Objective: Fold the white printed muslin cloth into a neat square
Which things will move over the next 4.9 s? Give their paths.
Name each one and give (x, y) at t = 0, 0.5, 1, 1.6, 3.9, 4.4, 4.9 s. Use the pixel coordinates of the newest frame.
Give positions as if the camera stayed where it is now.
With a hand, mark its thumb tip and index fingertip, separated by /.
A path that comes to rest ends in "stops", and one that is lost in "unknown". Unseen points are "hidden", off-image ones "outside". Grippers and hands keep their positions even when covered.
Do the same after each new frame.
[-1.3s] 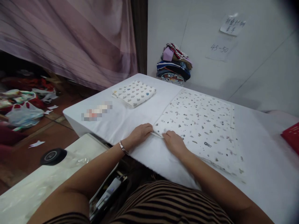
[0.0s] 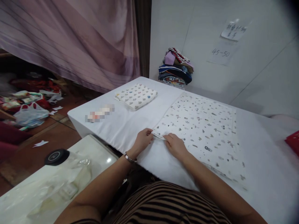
white printed muslin cloth: (204, 126) (201, 126) (200, 124) (198, 125) (199, 127) (199, 127) (199, 130)
left hand: (153, 134)/(154, 133) (150, 135)/(149, 135) (148, 135)/(148, 135) (151, 134)/(150, 133) (194, 161)/(202, 164) (163, 139)/(172, 139) (154, 136)/(160, 139)
right hand: (166, 141)/(163, 137) (164, 143)/(160, 139) (161, 143)/(160, 140) (202, 161)/(197, 156) (241, 183)/(250, 189) (238, 181)/(247, 187) (245, 190)/(249, 194)

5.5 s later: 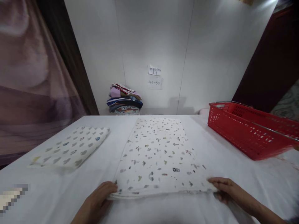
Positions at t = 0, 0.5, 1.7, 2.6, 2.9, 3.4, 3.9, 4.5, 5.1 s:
white printed muslin cloth: (159, 152) (160, 152) (161, 151) (162, 155) (160, 165) (162, 142) (160, 137) (160, 139) (161, 140)
right hand: (215, 185)/(207, 181) (222, 196)/(207, 183) (218, 189)/(208, 178) (227, 198)/(215, 185) (233, 198)/(220, 186) (207, 134)/(205, 134) (184, 121)/(184, 122) (181, 122)/(181, 123) (181, 122)/(181, 123)

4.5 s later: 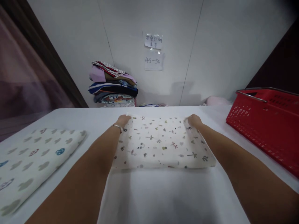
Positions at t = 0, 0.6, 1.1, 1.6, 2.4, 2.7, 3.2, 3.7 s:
white printed muslin cloth: (161, 141) (162, 143) (163, 142) (160, 139) outside outside outside hidden
left hand: (132, 118)/(130, 118) (130, 121)/(130, 121) (131, 121)/(130, 121) (130, 115)/(128, 115) outside/(11, 209) unknown
right hand: (189, 119)/(189, 118) (189, 119)/(189, 119) (189, 119)/(189, 119) (193, 114)/(194, 111) outside outside outside unknown

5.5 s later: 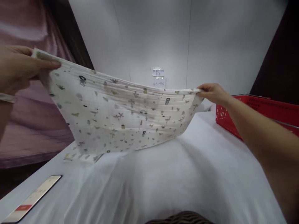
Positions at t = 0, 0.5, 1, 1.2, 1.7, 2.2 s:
white printed muslin cloth: (124, 117) (102, 124) (159, 136) (170, 142) (172, 148) (163, 152)
right hand: (197, 94)/(195, 93) (174, 94)/(174, 91) (204, 126)/(202, 127) (213, 142)/(214, 144) (209, 144)/(205, 135) (183, 128)/(180, 120)

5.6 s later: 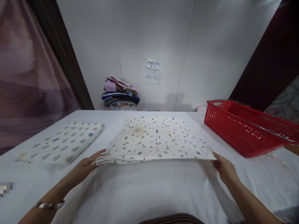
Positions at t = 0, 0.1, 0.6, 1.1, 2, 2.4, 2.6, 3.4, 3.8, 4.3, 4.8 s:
white printed muslin cloth: (157, 139) (157, 144) (161, 146) (159, 149) (157, 149) (156, 150) (156, 149) (156, 149) (157, 148) (158, 146) (159, 145)
right hand: (212, 155)/(214, 156) (212, 159)/(215, 162) (213, 167)/(215, 165) (182, 173)/(179, 170) (105, 183)/(102, 185) (105, 188)/(103, 189) (107, 188)/(102, 188) (146, 177)/(140, 176) (160, 170)/(156, 169) (161, 171)/(158, 171) (162, 166)/(157, 166)

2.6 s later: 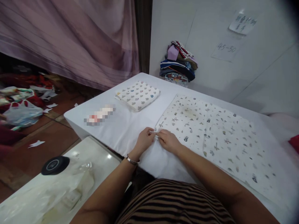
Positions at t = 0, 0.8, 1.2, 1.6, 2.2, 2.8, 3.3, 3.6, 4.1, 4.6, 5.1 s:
white printed muslin cloth: (213, 134) (211, 134) (211, 133) (213, 132) (213, 132) (214, 132) (214, 134) (211, 133) (206, 133) stops
left hand: (155, 133)/(154, 132) (168, 141)/(169, 141) (180, 141)/(182, 143) (190, 146)/(190, 147) (190, 145)/(192, 147) (201, 150)/(199, 152) (194, 156)/(197, 157) (197, 158)/(201, 158) (202, 158)/(202, 158) (203, 160)/(205, 161) (225, 174)/(229, 171)
right hand: (160, 138)/(156, 137) (190, 150)/(184, 146) (206, 153)/(200, 150) (205, 154)/(201, 152) (207, 151)/(201, 148) (208, 153)/(205, 152) (207, 163)/(202, 158) (205, 161)/(201, 159) (232, 173)/(227, 169) (270, 195)/(260, 190) (287, 215)/(275, 206)

